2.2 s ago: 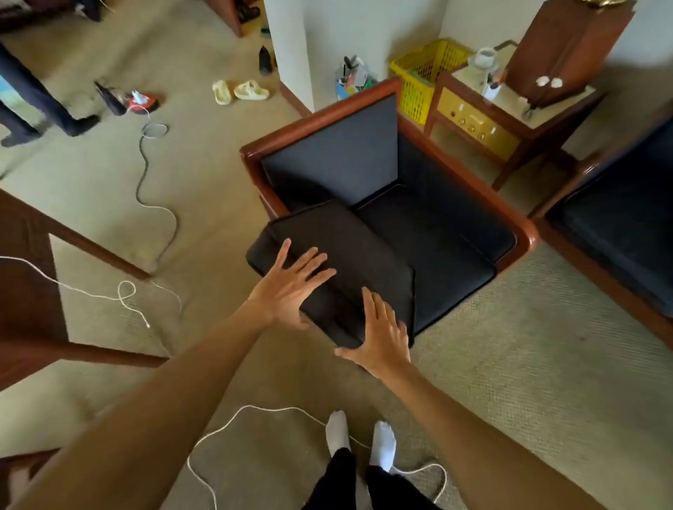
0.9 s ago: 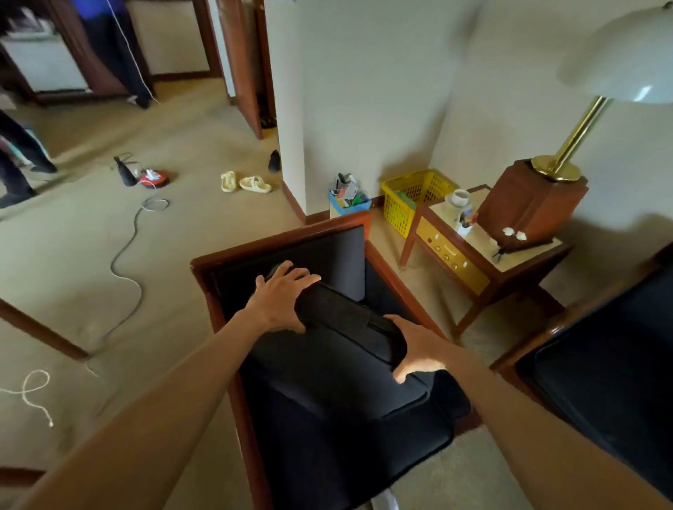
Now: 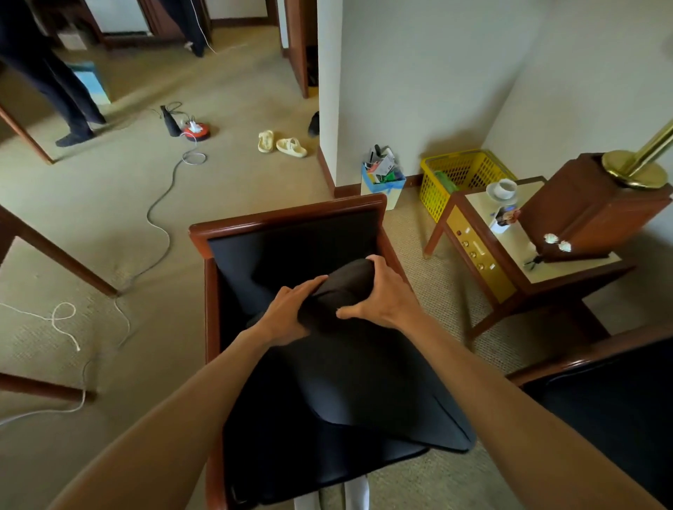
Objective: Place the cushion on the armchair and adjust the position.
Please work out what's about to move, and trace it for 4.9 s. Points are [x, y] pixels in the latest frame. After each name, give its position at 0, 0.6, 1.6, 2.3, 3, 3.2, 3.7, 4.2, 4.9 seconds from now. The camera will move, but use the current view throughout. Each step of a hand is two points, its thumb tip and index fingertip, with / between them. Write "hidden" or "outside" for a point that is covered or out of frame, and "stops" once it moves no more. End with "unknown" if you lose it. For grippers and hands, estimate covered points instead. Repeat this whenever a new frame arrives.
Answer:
black rectangular cushion: [368, 363] [326, 338] [328, 346] [313, 305] [312, 285] [312, 283] [307, 267] [303, 256] [301, 262]
left hand: [321, 329]/[325, 275] [310, 319]/[333, 281] [290, 337]/[313, 299] [279, 324]/[282, 286] [278, 309]/[279, 271] [278, 308]/[279, 271] [274, 288]/[266, 247] [270, 260]/[260, 228] [281, 220]/[270, 215]
right hand: [337, 313]/[367, 259] [347, 345]/[374, 299] [340, 383]/[359, 338] [348, 321]/[334, 279] [363, 304]/[354, 265] [363, 302]/[351, 263] [353, 276]/[346, 235] [346, 252]/[340, 217] [342, 224]/[335, 207]

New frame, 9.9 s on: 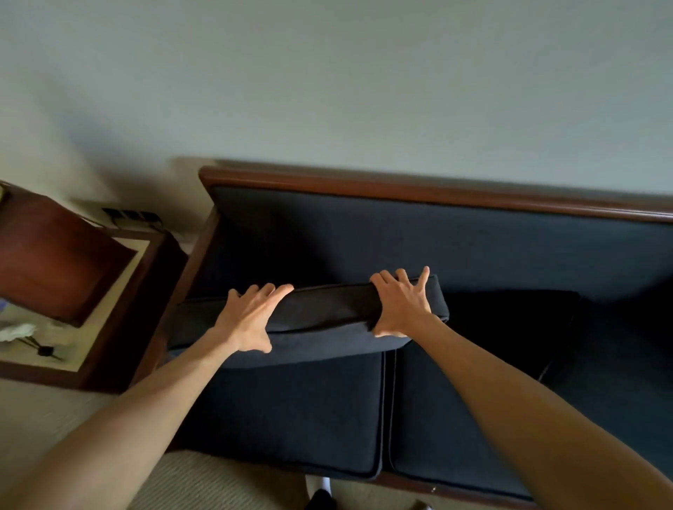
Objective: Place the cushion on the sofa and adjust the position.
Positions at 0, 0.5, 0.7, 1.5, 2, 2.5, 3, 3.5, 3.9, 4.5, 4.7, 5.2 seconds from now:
dark navy back cushion: [310, 324] [297, 293] [300, 277] [317, 262] [313, 259] [308, 257] stops
dark navy back cushion: [620, 379] [620, 379] [620, 379] [620, 379] [620, 379] [620, 379] [620, 379] [620, 379] [620, 379] [620, 379] outside outside
left hand: [267, 349]/[288, 285] [237, 291]/[265, 240] [244, 268]/[272, 222] [264, 236]/[292, 194] [267, 224]/[290, 185] [287, 214]/[298, 191] [424, 133]/[418, 128] outside outside [599, 477]/[635, 445] [585, 461]/[631, 440] [592, 463]/[605, 458]
right hand: [370, 334]/[372, 282] [331, 295]/[343, 256] [331, 280]/[345, 240] [349, 243]/[359, 201] [358, 229]/[364, 191] [354, 225]/[364, 201] [453, 155]/[453, 146] outside outside outside [649, 502]/[668, 492] [661, 508]/[666, 503]

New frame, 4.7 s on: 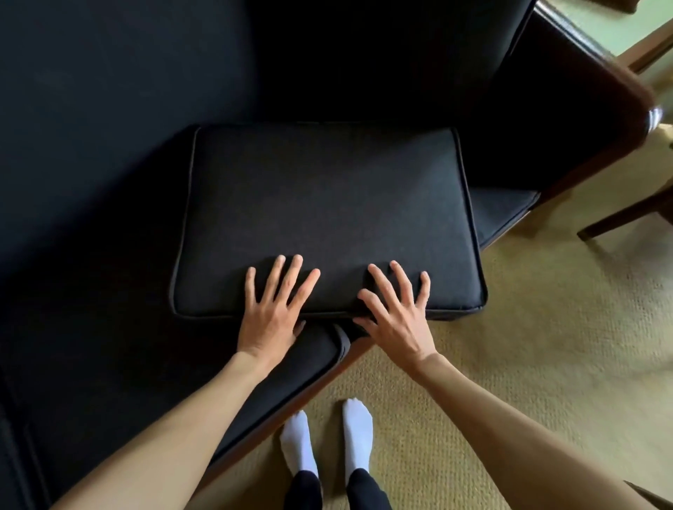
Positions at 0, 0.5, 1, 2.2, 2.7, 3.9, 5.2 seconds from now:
dark navy back cushion: [328, 223] [328, 222] [339, 217] [219, 212] [8, 218] outside outside
left hand: [296, 326]/[310, 269] [293, 328]/[293, 316] [294, 274]/[282, 270] [43, 271]/[44, 136] outside outside outside
right hand: [361, 317]/[366, 293] [367, 317]/[369, 306] [375, 266]/[386, 261] [282, 214]/[244, 132] outside outside outside

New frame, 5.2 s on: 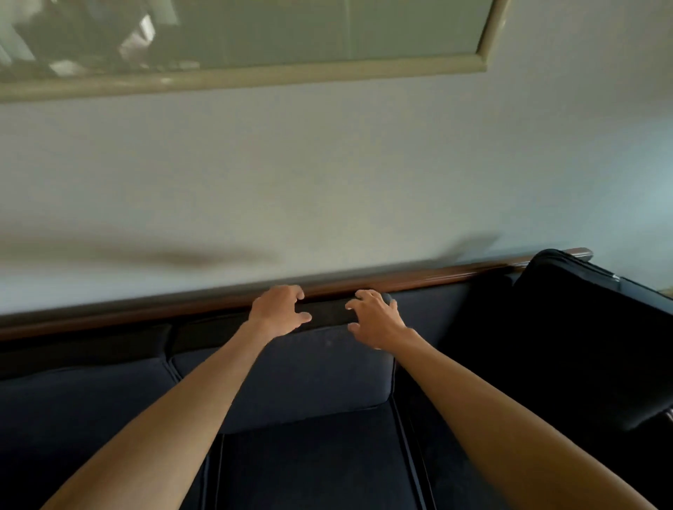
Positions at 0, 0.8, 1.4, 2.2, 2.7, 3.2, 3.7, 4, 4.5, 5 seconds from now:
dark zippered back cushion: [584, 352] [564, 348] [554, 357] [556, 360] [525, 359] [555, 410] [550, 416] [534, 375] [522, 338] [521, 324]
left hand: [311, 315]/[302, 297] [665, 294]/[662, 270] [658, 341]/outside [641, 401]/[620, 318] [634, 386]/[600, 299] [549, 438]/[507, 369] [565, 450]/[546, 377] [544, 397]/[525, 339] [515, 348]/[502, 297] [499, 315]/[502, 284]
right hand: [351, 322]/[349, 302] outside outside outside [654, 419]/[645, 364] [626, 439]/[601, 383] [653, 451]/[611, 378] [620, 394]/[586, 337] [579, 341]/[557, 289] [576, 306]/[558, 278]

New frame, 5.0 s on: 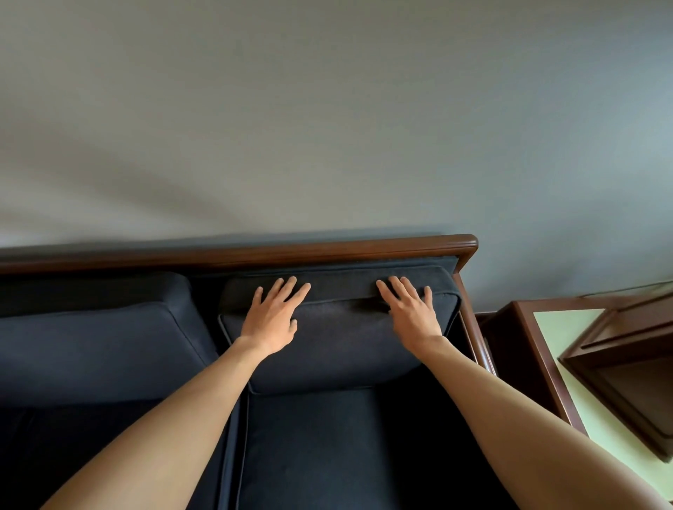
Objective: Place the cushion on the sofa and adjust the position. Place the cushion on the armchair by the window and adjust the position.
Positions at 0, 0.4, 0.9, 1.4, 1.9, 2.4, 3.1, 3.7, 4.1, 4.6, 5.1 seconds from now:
dark zippered back cushion: [339, 328] [337, 333] [368, 387] [368, 387] hidden hidden hidden hidden hidden hidden hidden
left hand: [293, 317]/[305, 280] [292, 316]/[305, 283] [341, 253]/[333, 264] unknown
right hand: [399, 312]/[383, 277] [386, 318]/[381, 280] [414, 278]/[408, 269] unknown

